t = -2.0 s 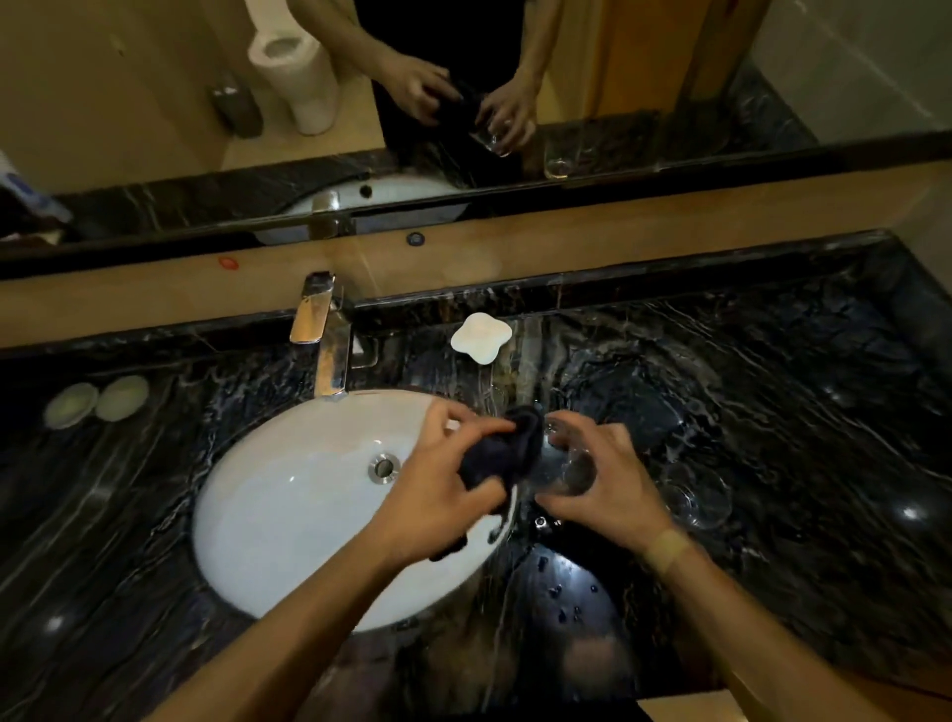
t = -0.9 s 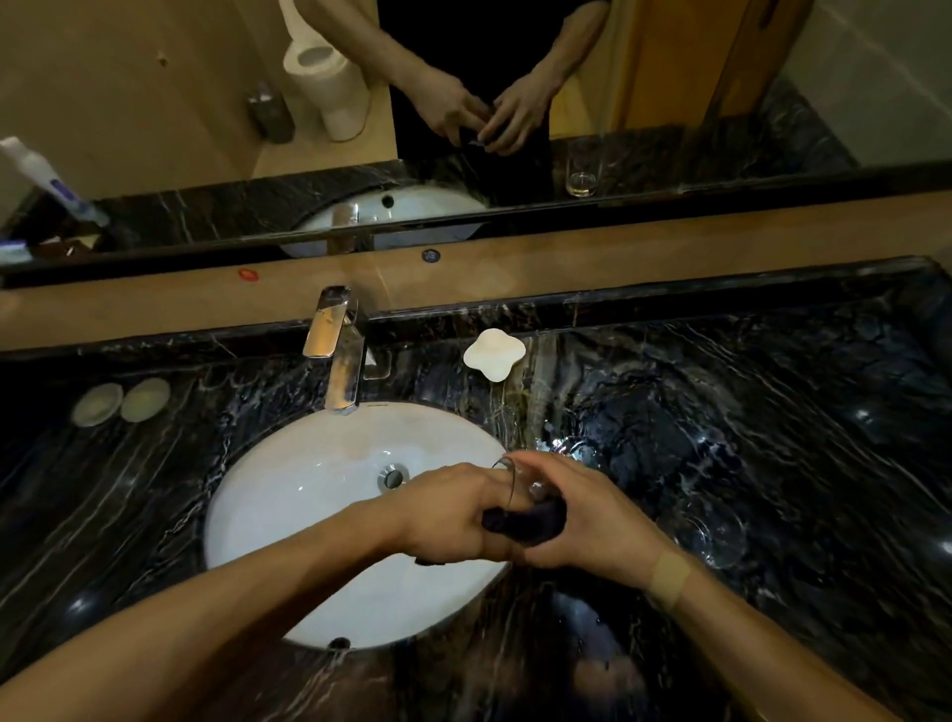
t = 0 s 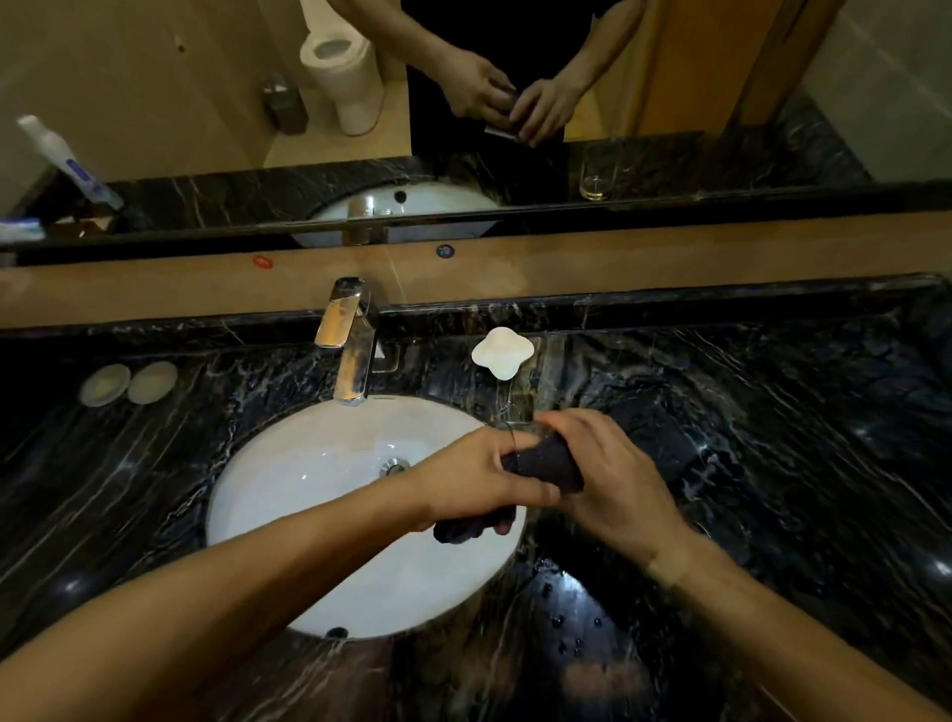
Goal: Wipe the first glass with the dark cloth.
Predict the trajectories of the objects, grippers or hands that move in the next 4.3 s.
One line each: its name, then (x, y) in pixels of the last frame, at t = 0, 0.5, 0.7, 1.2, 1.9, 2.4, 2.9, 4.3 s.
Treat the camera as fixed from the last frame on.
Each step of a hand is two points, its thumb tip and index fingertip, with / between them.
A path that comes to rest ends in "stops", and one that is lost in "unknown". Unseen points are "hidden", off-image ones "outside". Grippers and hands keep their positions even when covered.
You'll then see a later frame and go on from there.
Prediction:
dark navy cloth: (518, 479) (548, 446) (539, 449) (542, 463) (515, 461) (553, 462) (525, 455) (550, 454)
clear drinking glass: (546, 463) (557, 443) (551, 433) (567, 454) (546, 441) (567, 458) (549, 443) (557, 438)
left hand: (555, 493)/(553, 481) (506, 468)/(558, 453) (528, 474)/(557, 454) (546, 495)/(553, 476) (548, 482)/(554, 462) (519, 494)/(572, 472) (543, 484)/(545, 466) (536, 481)/(557, 459)
right hand: (548, 490)/(538, 414) (545, 493)/(528, 413) (543, 467)/(536, 390) (572, 512)/(531, 428) (555, 451)/(555, 394) (564, 521)/(528, 449) (541, 472)/(546, 399) (540, 486)/(529, 396)

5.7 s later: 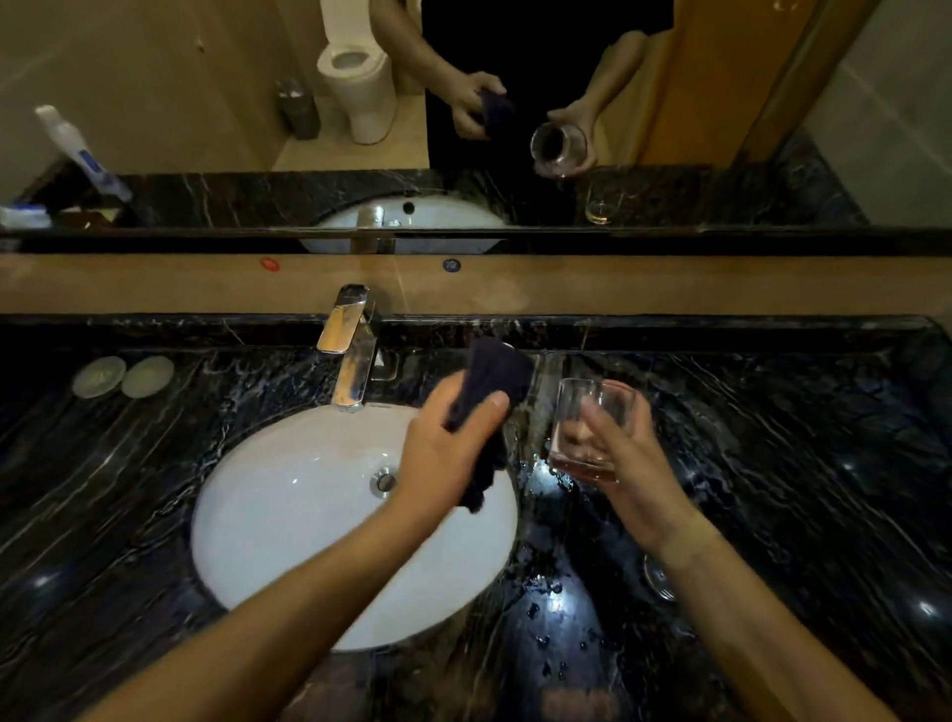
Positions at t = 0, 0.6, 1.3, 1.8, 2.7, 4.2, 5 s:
dark navy cloth: (488, 405) (526, 418) (529, 406) (507, 400) (511, 397) (520, 406) (521, 403)
clear drinking glass: (589, 429) (573, 445) (574, 448) (555, 440) (551, 429) (567, 445) (568, 451)
left hand: (507, 395)/(506, 378) (531, 411)/(547, 394) (532, 414)/(553, 393) (528, 422)/(526, 386) (537, 424)/(525, 381) (540, 430)/(531, 384) (534, 425)/(535, 387)
right hand: (577, 402)/(589, 385) (556, 408)/(578, 384) (591, 397)/(561, 395) (587, 391)/(555, 382) (563, 368)/(546, 394) (606, 383)/(568, 393) (623, 392)/(580, 403)

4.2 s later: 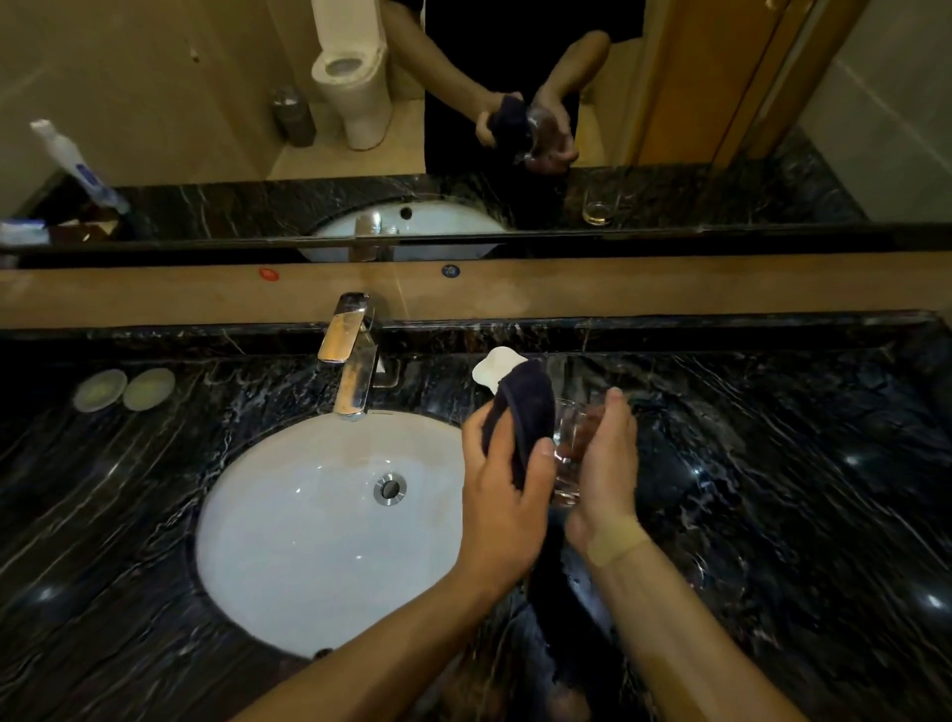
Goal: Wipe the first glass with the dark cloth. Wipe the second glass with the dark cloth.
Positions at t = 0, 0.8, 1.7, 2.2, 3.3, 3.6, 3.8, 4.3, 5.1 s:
dark navy cloth: (524, 412) (524, 409) (517, 440) (489, 524) (497, 528) (522, 541) (521, 549) (530, 551) (565, 559)
clear drinking glass: (571, 450) (572, 455) (544, 449) (566, 424) (592, 441) (596, 451) stops
clear drinking glass: (699, 561) (699, 561) (699, 561) (699, 561) (699, 561) (699, 561) (699, 561) (686, 571) (605, 551)
left hand: (544, 436)/(533, 390) (538, 431)/(538, 394) (517, 410)/(532, 425) (504, 483)/(518, 515) (507, 551)/(516, 528) (526, 569)/(534, 543) (525, 580)/(532, 555) (523, 555)/(541, 541) (578, 611)/(599, 555)
right hand: (609, 386)/(571, 397) (626, 395)/(583, 407) (550, 393)/(543, 402) (524, 433)/(566, 382) (568, 472)/(633, 405) (670, 590)/(783, 520) (659, 625)/(758, 545) (633, 586)/(698, 535) (579, 587)/(577, 496)

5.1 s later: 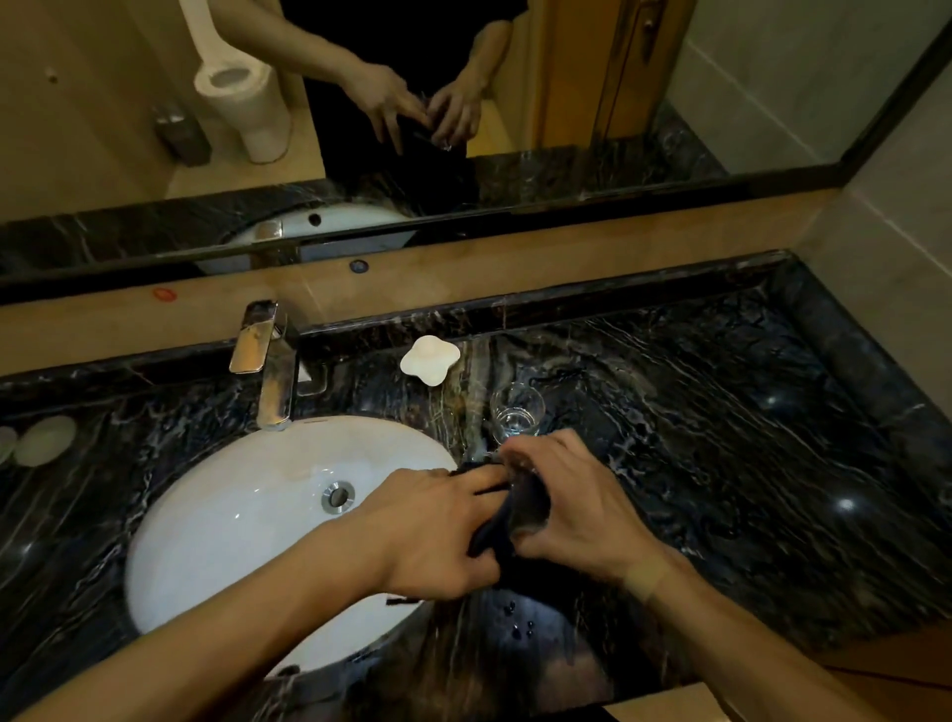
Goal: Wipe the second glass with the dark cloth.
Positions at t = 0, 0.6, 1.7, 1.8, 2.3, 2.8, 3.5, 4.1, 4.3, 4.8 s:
dark navy cloth: (494, 514) (461, 489) (477, 470) (481, 480) (466, 480) (497, 476) (485, 464) (458, 492) (449, 487) (482, 467)
clear drinking glass: (527, 497) (496, 453) (493, 454) (506, 463) (498, 442) (514, 468) (496, 452) (493, 447) (487, 442) (492, 447)
left hand: (509, 556)/(526, 504) (503, 482)/(494, 484) (481, 498)/(459, 490) (474, 511)/(462, 496) (512, 482)/(490, 470) (483, 511)/(480, 496) (486, 496)/(475, 482) (497, 502)/(494, 482) (478, 487)/(470, 480) (468, 495)/(488, 476)
right hand: (510, 536)/(499, 454) (486, 458)/(484, 405) (479, 497)/(461, 404) (504, 523)/(459, 426) (487, 462)/(476, 393) (526, 533)/(466, 453) (486, 511)/(455, 411) (482, 466)/(474, 400) (475, 464)/(465, 399) (492, 488)/(454, 409)

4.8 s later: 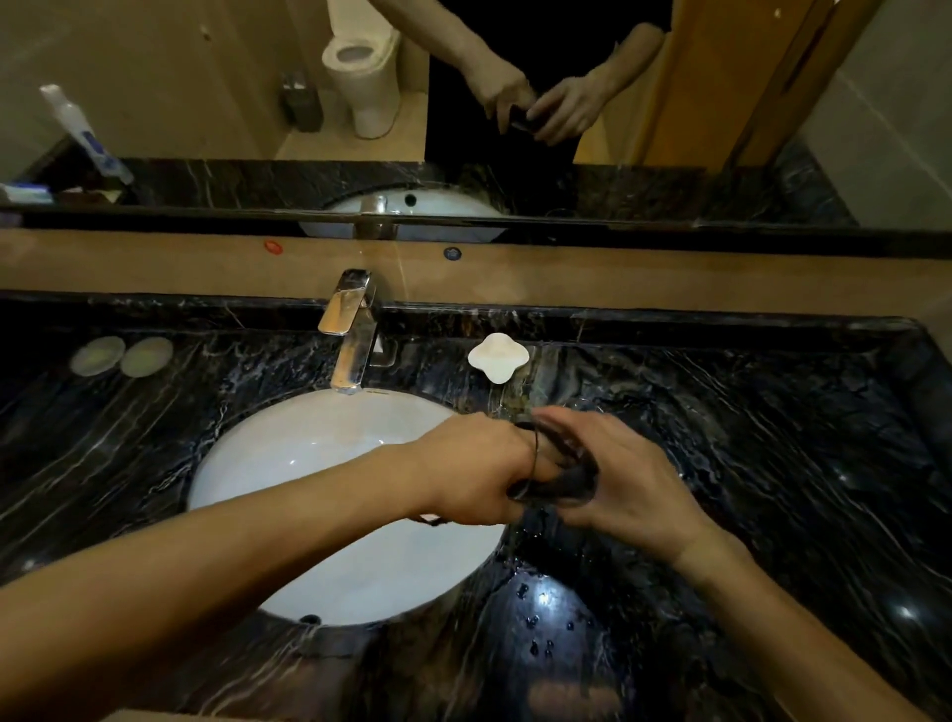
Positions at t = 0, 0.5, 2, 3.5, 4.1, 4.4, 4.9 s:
dark navy cloth: (544, 476) (534, 492) (511, 481) (500, 417) (537, 415) (521, 420) (541, 416)
clear drinking glass: (559, 460) (565, 470) (549, 458) (574, 424) (585, 435) (564, 447) (586, 436)
left hand: (526, 501)/(548, 487) (522, 511)/(513, 498) (544, 504)/(529, 495) (535, 404)/(540, 408) (542, 424)/(547, 380) (512, 405)/(536, 404) (539, 424)/(541, 385)
right hand: (551, 500)/(530, 413) (553, 535)/(520, 405) (530, 509)/(512, 397) (548, 438)/(573, 369) (548, 401)/(600, 388) (575, 410)/(553, 396) (562, 395)/(577, 394)

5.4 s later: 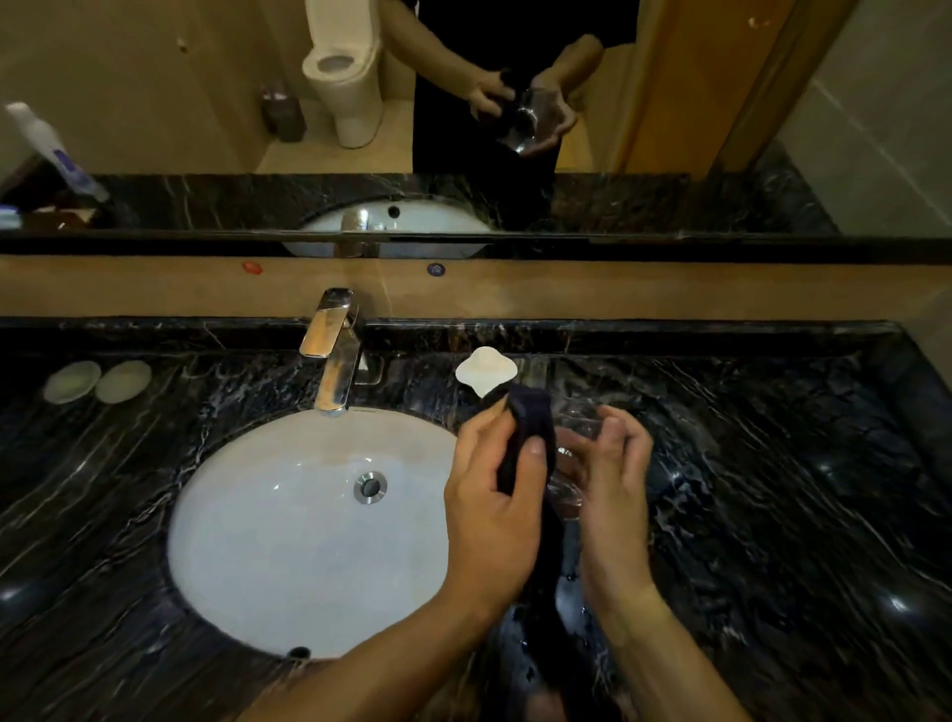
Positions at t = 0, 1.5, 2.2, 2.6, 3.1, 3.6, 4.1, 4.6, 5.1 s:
dark navy cloth: (528, 444) (492, 462) (504, 457) (512, 466) (502, 465) (500, 461) (511, 453) (486, 457) (428, 429)
clear drinking glass: (580, 459) (541, 468) (545, 462) (557, 479) (545, 464) (553, 474) (553, 466) (541, 470) (554, 486)
left hand: (532, 435)/(536, 391) (493, 451)/(509, 444) (509, 445)/(518, 435) (508, 449)/(523, 418) (497, 451)/(502, 423) (504, 442)/(516, 419) (524, 459)/(524, 418) (497, 450)/(519, 441) (441, 407)/(428, 389)
right hand: (609, 421)/(592, 406) (577, 418)/(535, 425) (565, 412)/(542, 425) (559, 431)/(546, 429) (574, 413)/(539, 416) (559, 430)/(531, 423) (539, 428)/(536, 427) (524, 454)/(512, 427) (521, 489)/(566, 448)

